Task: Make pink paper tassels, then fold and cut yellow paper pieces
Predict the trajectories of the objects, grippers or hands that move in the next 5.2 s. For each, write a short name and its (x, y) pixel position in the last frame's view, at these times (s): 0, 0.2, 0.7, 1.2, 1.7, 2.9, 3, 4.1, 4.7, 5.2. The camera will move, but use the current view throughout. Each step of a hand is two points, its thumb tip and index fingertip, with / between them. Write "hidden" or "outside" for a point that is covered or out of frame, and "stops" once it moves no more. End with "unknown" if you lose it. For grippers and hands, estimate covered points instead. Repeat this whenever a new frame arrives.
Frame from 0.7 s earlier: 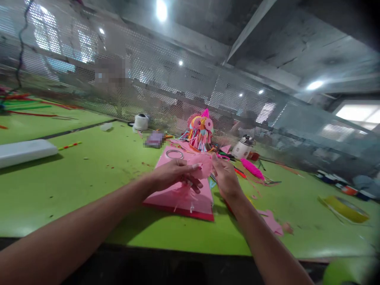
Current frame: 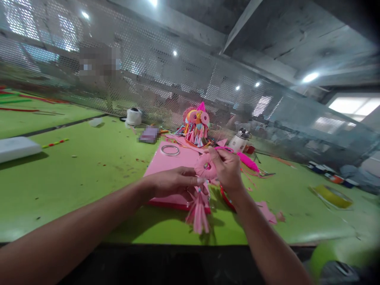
pink paper ring ornament with tassels: (205, 172) (204, 171) (196, 157) (198, 162) (201, 163) (198, 164) stops
left hand: (206, 183)/(208, 185) (203, 179)/(203, 185) (198, 182)/(202, 177) (200, 180)/(201, 183) (201, 173)/(205, 182) (200, 180)/(204, 185) (199, 180)/(203, 185) (199, 183)/(197, 183) (200, 184)/(198, 187) (200, 186)/(199, 188)
right hand: (210, 150)/(204, 154) (205, 146)/(201, 153) (201, 132)/(196, 140) (203, 142)/(202, 153) (207, 141)/(214, 156) (203, 143)/(210, 156) (202, 144)/(209, 156) (199, 145)/(207, 157) stops

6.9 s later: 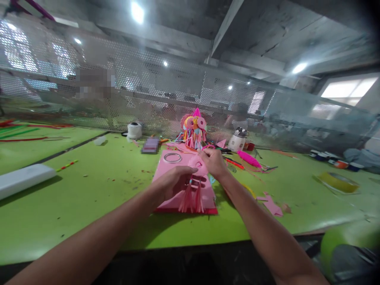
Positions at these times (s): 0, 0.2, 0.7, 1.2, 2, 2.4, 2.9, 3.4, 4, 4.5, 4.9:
pink paper ring ornament with tassels: (198, 169) (196, 168) (194, 167) (192, 166) (190, 164) (188, 165) (192, 170) (190, 166) (190, 166) (190, 166) (188, 163)
left hand: (198, 171)/(199, 176) (199, 173)/(197, 173) (196, 169)/(195, 168) (192, 165)/(193, 165) (187, 157)/(193, 160) (187, 161)/(188, 161) (193, 168)/(192, 166) (191, 164)/(189, 165) (191, 164)/(188, 165) (191, 163)/(186, 165) (187, 161)/(184, 162)
right hand: (198, 150)/(208, 161) (197, 151)/(207, 161) (195, 152)/(197, 164) (191, 175)/(192, 153) (190, 172)/(192, 151) (188, 174)/(191, 153) (197, 161)/(196, 171) (189, 176)/(190, 177) (188, 177)/(192, 181) (187, 179)/(191, 184) (190, 169)/(190, 179)

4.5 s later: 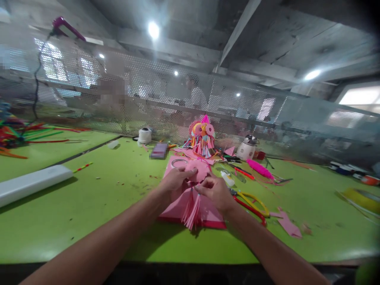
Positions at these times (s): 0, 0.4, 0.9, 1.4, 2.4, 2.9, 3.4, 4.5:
pink paper ring ornament with tassels: (198, 173) (197, 171) (195, 168) (195, 164) (205, 180) (208, 182) (210, 184) (194, 162)
left hand: (199, 171)/(194, 173) (196, 168)/(192, 169) (193, 164)/(192, 163) (190, 159)/(194, 160) (208, 177)/(207, 178) (211, 180)/(207, 182) (211, 182)/(209, 184) (191, 157)/(192, 161)
right hand: (195, 187)/(199, 193) (198, 177)/(198, 187) (187, 194)/(187, 190) (201, 187)/(200, 194) (208, 168)/(209, 175) (214, 160)/(213, 165) (215, 158)/(212, 164) (190, 180)/(189, 184)

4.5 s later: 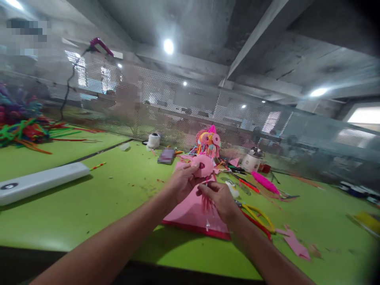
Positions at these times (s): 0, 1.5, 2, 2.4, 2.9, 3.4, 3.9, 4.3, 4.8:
pink paper ring ornament with tassels: (203, 169) (203, 173) (210, 181) (210, 181) (210, 182) (211, 179) (214, 172) (223, 172) (220, 173)
left hand: (200, 164)/(202, 168) (201, 166)/(203, 168) (207, 170)/(212, 171) (208, 170)/(213, 172) (206, 170)/(211, 173) (205, 168)/(214, 176) (201, 165)/(210, 177) (209, 179)/(217, 184) (201, 168)/(214, 178)
right hand: (199, 186)/(197, 190) (208, 182)/(203, 185) (216, 156)/(212, 162) (214, 150)/(216, 154) (215, 144)/(216, 146) (217, 141)/(218, 144) (224, 134)/(222, 136) (227, 131)/(228, 134) (221, 135)/(220, 139)

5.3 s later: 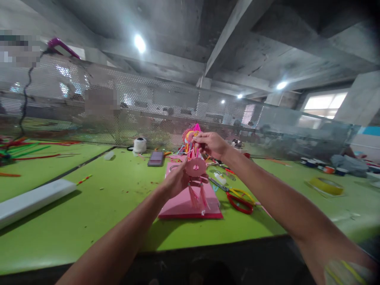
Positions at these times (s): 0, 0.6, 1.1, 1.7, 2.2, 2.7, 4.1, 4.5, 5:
pink paper ring ornament with tassels: (196, 170) (198, 175) (198, 177) (190, 178) (190, 178) (191, 179) stops
left hand: (188, 157)/(206, 168) (190, 161)/(206, 174) (189, 161)/(207, 174) (182, 160)/(199, 169) (183, 160)/(198, 168) (190, 165)/(195, 165) (181, 160)/(193, 166) (184, 160)/(191, 167) (184, 160)/(197, 169)
right hand: (192, 140)/(195, 143) (193, 144)/(195, 146) (193, 145)/(195, 147) (186, 149)/(186, 153) (185, 151)/(185, 158) (184, 151)/(185, 157) (185, 189)/(181, 165) (184, 189)/(180, 169) (190, 191)/(184, 165)

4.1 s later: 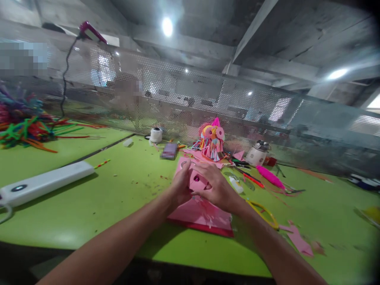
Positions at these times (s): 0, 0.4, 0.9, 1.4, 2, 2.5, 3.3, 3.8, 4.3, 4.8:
pink paper ring ornament with tassels: (198, 184) (198, 186) (199, 186) (199, 189) (200, 191) (198, 179) (199, 178) (200, 176) (201, 174) (202, 173)
left hand: (193, 160)/(206, 168) (196, 160)/(203, 169) (196, 160)/(209, 174) (198, 164)/(208, 173) (199, 163)/(211, 180) (192, 159)/(204, 166) (192, 157)/(206, 163) (200, 168)/(205, 166) (190, 156)/(201, 165) (191, 156)/(201, 166)
right hand: (193, 195)/(192, 167) (192, 195)/(191, 171) (199, 199)/(196, 168) (195, 201)/(193, 171) (197, 205)/(195, 173) (210, 173)/(208, 179) (202, 179)/(204, 190) (203, 178)/(205, 189) (204, 177)/(205, 187) (205, 176)/(205, 187)

